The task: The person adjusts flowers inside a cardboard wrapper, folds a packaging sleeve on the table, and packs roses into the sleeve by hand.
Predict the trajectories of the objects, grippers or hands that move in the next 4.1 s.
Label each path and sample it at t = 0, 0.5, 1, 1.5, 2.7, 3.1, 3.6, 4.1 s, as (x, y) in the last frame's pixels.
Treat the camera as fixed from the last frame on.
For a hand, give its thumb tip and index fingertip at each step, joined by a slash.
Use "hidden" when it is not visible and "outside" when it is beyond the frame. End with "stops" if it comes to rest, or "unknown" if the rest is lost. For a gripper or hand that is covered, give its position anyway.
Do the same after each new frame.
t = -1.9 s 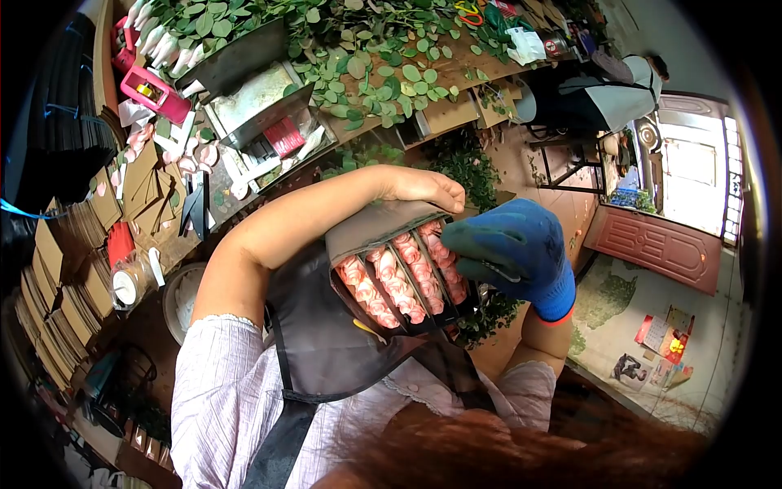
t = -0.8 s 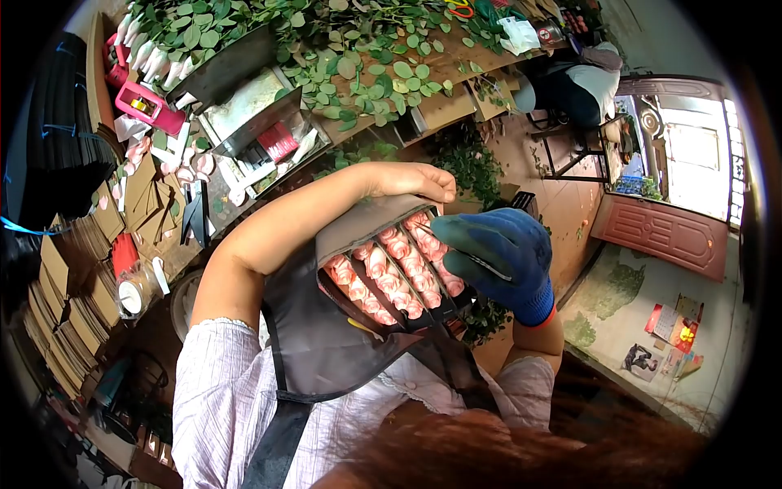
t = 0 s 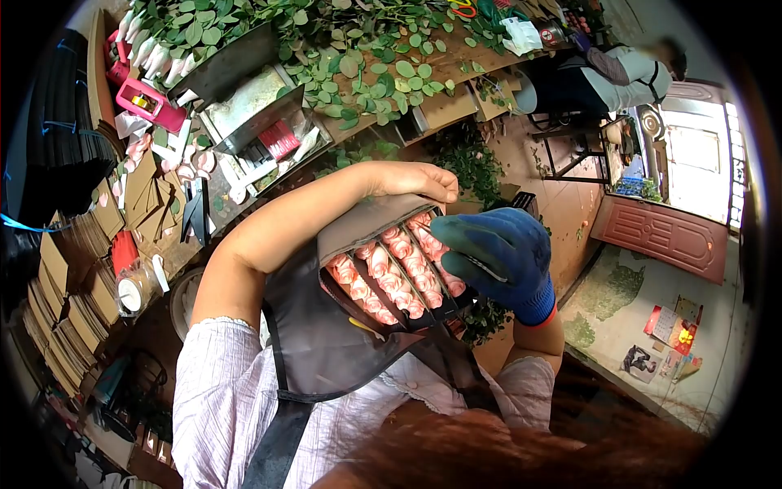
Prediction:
metal tweezers: (472, 257) (467, 257) (465, 262) (466, 267) (470, 260) (469, 255) (468, 250) (473, 240)

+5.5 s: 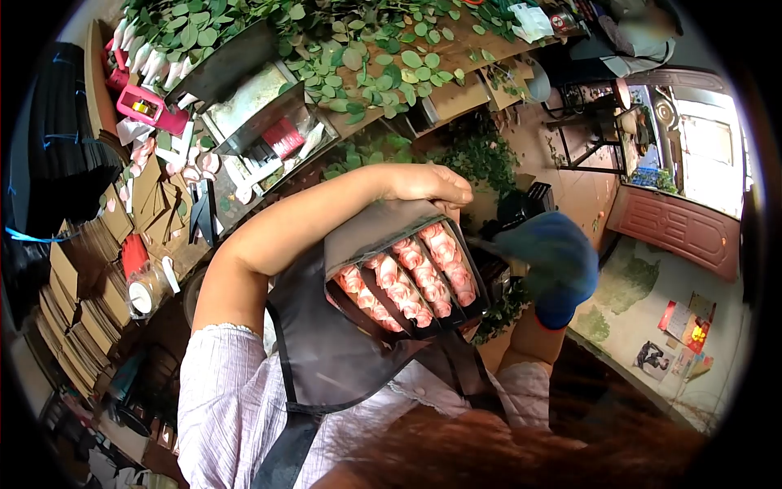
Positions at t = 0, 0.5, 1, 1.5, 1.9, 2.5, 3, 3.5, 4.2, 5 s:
wrapped bouquet of pink roses: (404, 269) (407, 274) (407, 270) (409, 264) (410, 261) (410, 259) (408, 262) (405, 267) (401, 267) (384, 245)
metal tweezers: hidden (510, 278) (512, 261) (513, 249) (511, 244) (511, 229) (527, 254) (495, 273) (463, 225) hidden
left hand: (472, 200)/(451, 207) (481, 213)/(460, 217) (478, 206)/(455, 207) (477, 200)/(461, 208) (476, 198)/(462, 206) (474, 197)/(468, 207) (473, 194)/(459, 201) (475, 200)/(457, 207) (467, 197)/(456, 206) (426, 147)/(415, 162)
right hand: (530, 260)/(527, 230) (484, 276)/(481, 258) (485, 269)/(481, 243) (484, 255)/(479, 229) (489, 251)/(481, 234) (488, 238)/(487, 215) (508, 253)/(505, 232) (466, 274)/(473, 246) (499, 245)/(494, 224) (521, 248)/(510, 236)

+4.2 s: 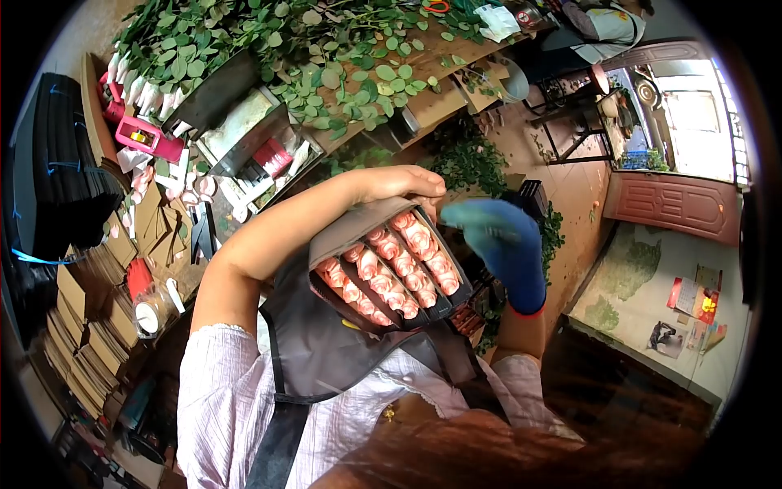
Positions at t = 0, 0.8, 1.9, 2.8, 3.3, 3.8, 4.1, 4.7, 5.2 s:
wrapped bouquet of pink roses: (389, 263) (370, 243) (464, 244) (460, 278) (521, 345) (507, 323) (490, 311) hidden hidden
metal tweezers: (435, 210) hidden (444, 154) hidden hidden hidden hidden hidden (56, 155)
left hand: (444, 190)/(434, 200) (398, 148)/(391, 164) (450, 186)/(462, 203) (467, 249)/(469, 225) (534, 342)/(550, 307) (389, 238)/(377, 218) (343, 238)/(331, 225) (439, 209)/(433, 196) (82, 134)/(79, 141)
right hand: (472, 224)/(465, 206) (501, 231)/(490, 221) (531, 207)/(515, 194) (499, 287)/(498, 284) (512, 363)/(514, 351) (518, 337)/(507, 341) (490, 324)/(489, 326) (426, 215)/(429, 175) (218, 116)/(206, 99)

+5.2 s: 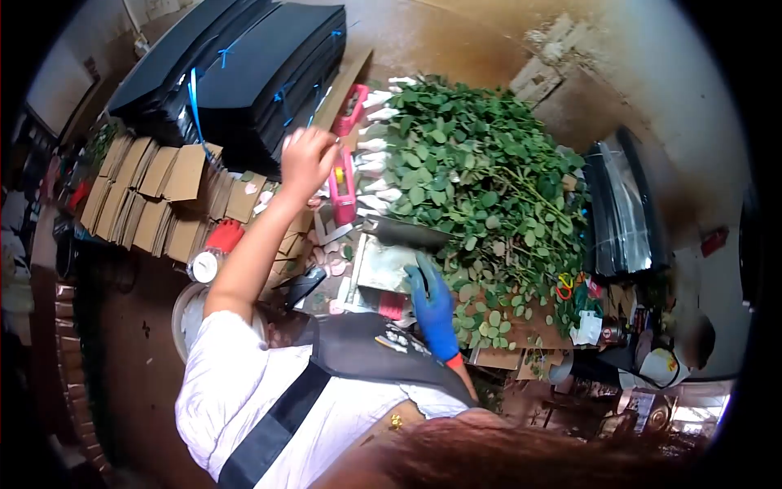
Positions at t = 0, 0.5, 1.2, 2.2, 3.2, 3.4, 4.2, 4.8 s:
black corrugated packaging sleeve: hidden hidden (196, 33) (527, 276) (397, 259) (401, 258) (409, 255) (409, 259)
left hand: (340, 150)/(333, 149) (333, 126)/(331, 113) (156, 95)/(156, 73) (378, 203)/(380, 181) (393, 276)/(404, 255) (389, 283)/(402, 251) (388, 265)/(402, 250) (383, 275)/(398, 252)
right hand: (414, 280)/(419, 258) (385, 264)/(383, 243) (386, 264)/(384, 244) (593, 297)/(599, 277) (414, 232)/(414, 218) (411, 231)/(413, 211) (334, 272)/(328, 258) (357, 252)/(353, 236)

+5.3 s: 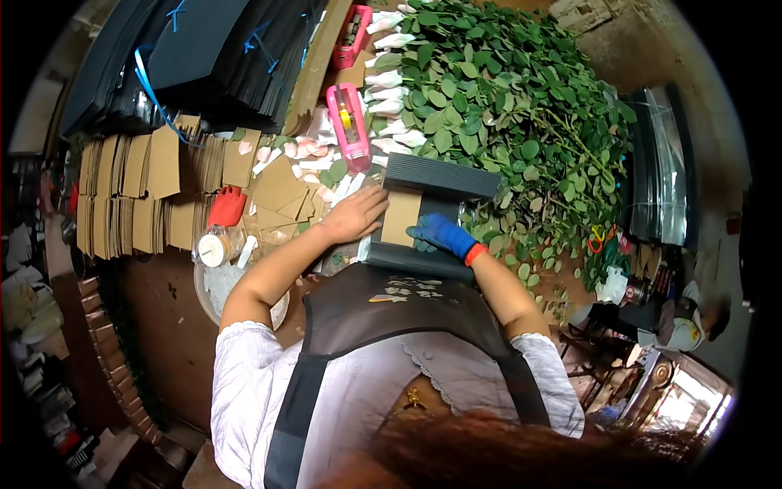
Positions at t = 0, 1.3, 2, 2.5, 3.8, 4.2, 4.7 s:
leafy rose with white-netted bud: hidden hidden (513, 110) (523, 175) (530, 118) (528, 103) (533, 103)
left hand: (380, 224)/(391, 202) (393, 239)/(413, 227) stops
right hand: (407, 230)/(414, 239) (608, 187)/(613, 171) (524, 133)/(528, 121) (544, 186)/(545, 167) (568, 152)/(571, 132) (570, 147)/(582, 111) (574, 150)/(572, 129)

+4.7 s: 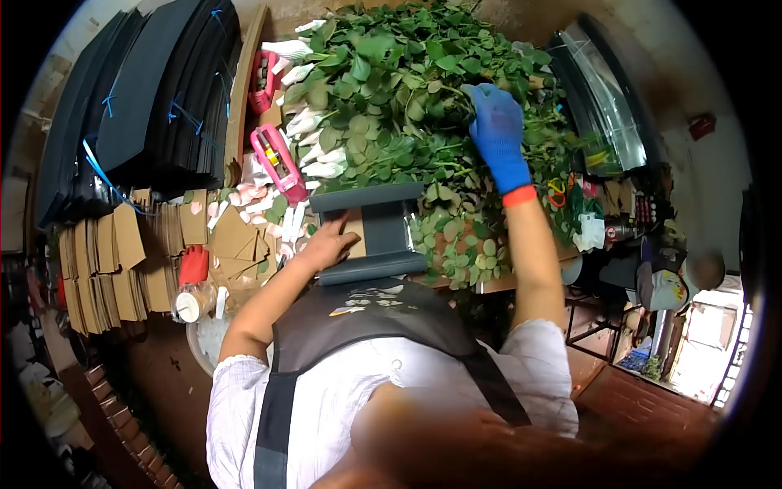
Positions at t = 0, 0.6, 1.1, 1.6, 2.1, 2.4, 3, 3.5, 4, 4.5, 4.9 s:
leafy rose with white-netted bud: (422, 81) (458, 242) (446, 241) stops
leafy rose with white-netted bud: hidden hidden hidden (431, 144) (471, 101) (468, 113) (477, 91) (462, 99) (435, 139) hidden hidden
left hand: (347, 252)/(357, 238) (351, 258)/(346, 220) (354, 259)/(355, 245) (355, 258)/(354, 245) (351, 257)/(349, 239) (350, 260)/(352, 243) stops
right hand: (479, 108)/(468, 89) (488, 240)/(477, 233) (449, 109)/(444, 101) (455, 144)/(453, 143) (492, 112)/(499, 103) (495, 131)/(507, 120) (513, 128)/(517, 114) (511, 129)/(514, 115) (447, 192)/(455, 185) (475, 175)/(482, 161) (469, 183)/(476, 162)

